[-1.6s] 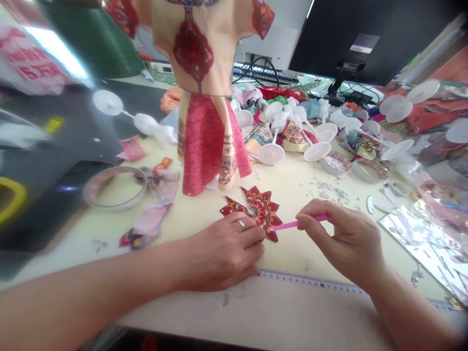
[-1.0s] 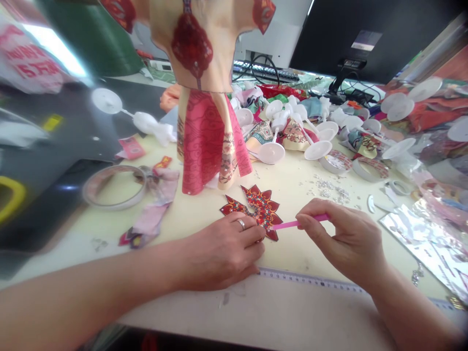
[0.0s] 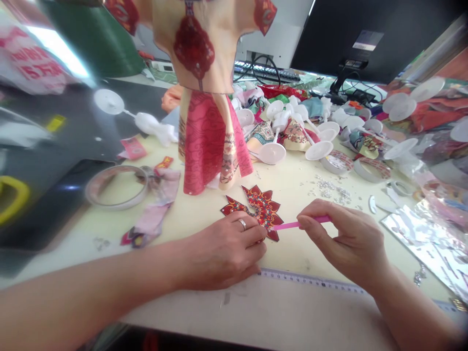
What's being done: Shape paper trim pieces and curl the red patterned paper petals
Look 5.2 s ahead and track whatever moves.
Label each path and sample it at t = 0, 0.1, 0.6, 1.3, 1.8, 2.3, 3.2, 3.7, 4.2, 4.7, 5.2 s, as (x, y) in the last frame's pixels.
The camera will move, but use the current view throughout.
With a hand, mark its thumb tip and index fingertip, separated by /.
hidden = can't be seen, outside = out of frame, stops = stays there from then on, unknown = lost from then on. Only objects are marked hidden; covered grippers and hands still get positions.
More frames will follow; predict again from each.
pink rhinestone picker pen: (301, 223) (301, 223) (301, 222) (353, 195) (373, 196) (351, 197) (351, 203) (322, 226) (317, 236) (337, 233) (329, 233)
left hand: (262, 263)/(262, 253) (263, 267)/(263, 253) (265, 278)/(270, 250) (268, 272)/(276, 245) (262, 254)/(264, 238) (258, 244)/(261, 237) (260, 252)/(262, 244) (261, 248)/(262, 241) (264, 242)/(263, 244) (262, 230)/(264, 242) (261, 228)/(265, 241)
right hand: (300, 216)/(302, 225) (301, 217)/(304, 225) (300, 216)/(304, 224) (367, 181)/(358, 194) (375, 180)/(377, 197) (350, 184)/(360, 201) (356, 184)/(349, 200) (324, 212)/(324, 225) (320, 229)/(317, 237) (351, 221)/(342, 230) (340, 226)/(332, 232)

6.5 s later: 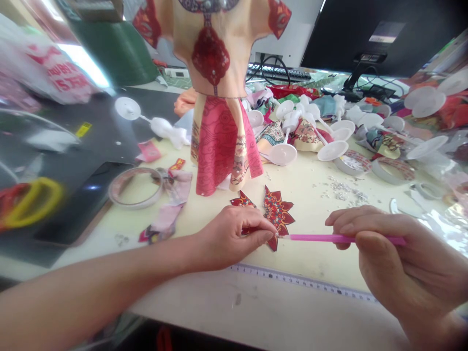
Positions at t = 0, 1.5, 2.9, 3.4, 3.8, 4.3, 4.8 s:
pink rhinestone picker pen: (345, 238) (314, 239) (323, 234) (321, 234) (320, 234) (317, 235) (316, 235)
left hand: (273, 234)/(278, 243) (275, 264)/(257, 265) (271, 268)/(261, 268) (274, 267)/(262, 264) (274, 265)/(265, 262) (270, 250)/(270, 243) (268, 249)/(269, 245)
right hand: (351, 234)/(350, 237) (316, 228)/(319, 242) (321, 224)/(322, 234) (320, 225)/(323, 235) (319, 225)/(321, 235) (316, 225)/(321, 237) (316, 227)/(321, 239)

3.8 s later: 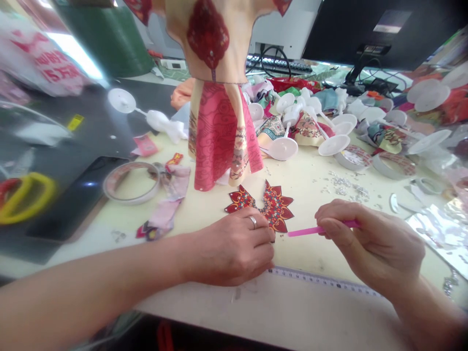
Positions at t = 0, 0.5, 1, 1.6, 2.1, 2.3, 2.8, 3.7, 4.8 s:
pink rhinestone picker pen: (322, 229) (319, 230) (318, 230) (339, 216) (361, 194) (365, 190) (360, 192) (359, 193) (363, 196)
left hand: (275, 260)/(265, 257) (270, 245)/(270, 238) (268, 245)/(269, 241) (268, 250)/(267, 242) stops
right hand: (321, 219)/(322, 230) (318, 220)/(323, 232) (318, 222)/(323, 234) (340, 208)/(341, 219) (358, 186)/(364, 195) (361, 182)/(369, 192) (356, 184)/(363, 192) (355, 185)/(360, 194) (364, 184)/(365, 196)

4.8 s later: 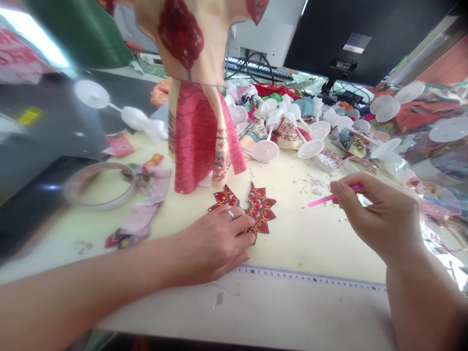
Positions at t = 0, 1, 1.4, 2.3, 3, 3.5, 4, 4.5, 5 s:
pink rhinestone picker pen: (333, 196) (302, 221) (300, 222) (294, 222) (293, 224) (293, 224) (294, 225) (295, 224) (298, 223)
left hand: (251, 253)/(252, 245) (251, 239)/(244, 242) (254, 246)/(253, 244) (250, 251)/(256, 246) stops
right hand: (334, 185)/(336, 196) (302, 213)/(303, 222) (300, 213)/(302, 224) (294, 215)/(298, 223) (292, 218)/(296, 227) (292, 220)/(296, 229) (293, 219)/(296, 228) (293, 219)/(297, 228) (297, 218)/(299, 227)

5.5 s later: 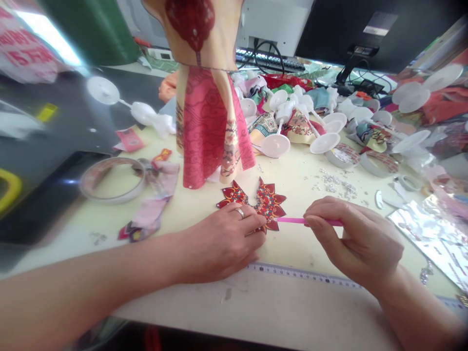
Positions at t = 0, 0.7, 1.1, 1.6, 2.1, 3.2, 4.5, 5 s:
pink rhinestone picker pen: (308, 221) (306, 221) (306, 221) (319, 213) (339, 204) (361, 184) (329, 204) (313, 219)
left hand: (261, 250)/(263, 243) (261, 251)/(266, 244) (264, 259)/(269, 240) (267, 263)/(269, 240) (267, 263)/(272, 239) (265, 253)/(275, 237) (259, 238)/(252, 225) (260, 232)/(256, 227)
right hand: (307, 216)/(310, 226) (306, 215)/(307, 225) (306, 215)/(308, 225) (321, 207)/(321, 216) (343, 197)/(341, 204) (363, 170)/(368, 184) (339, 183)/(333, 199) (318, 206)/(315, 219)

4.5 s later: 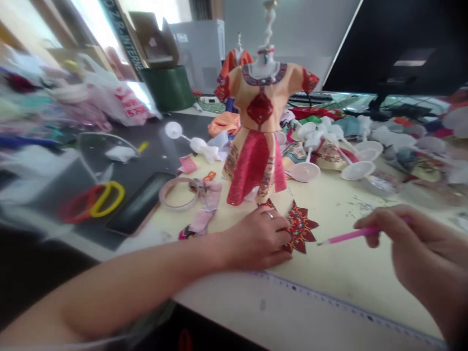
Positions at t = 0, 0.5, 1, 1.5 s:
pink rhinestone picker pen: (366, 231) (348, 243) (341, 246) (349, 241)
left hand: (294, 256)/(286, 244) (296, 249)/(290, 245) (300, 269)/(297, 258) (302, 275)/(299, 256)
right hand: (373, 211)/(370, 227) (352, 231)/(350, 243) (343, 238)/(345, 248) (352, 229)/(352, 242)

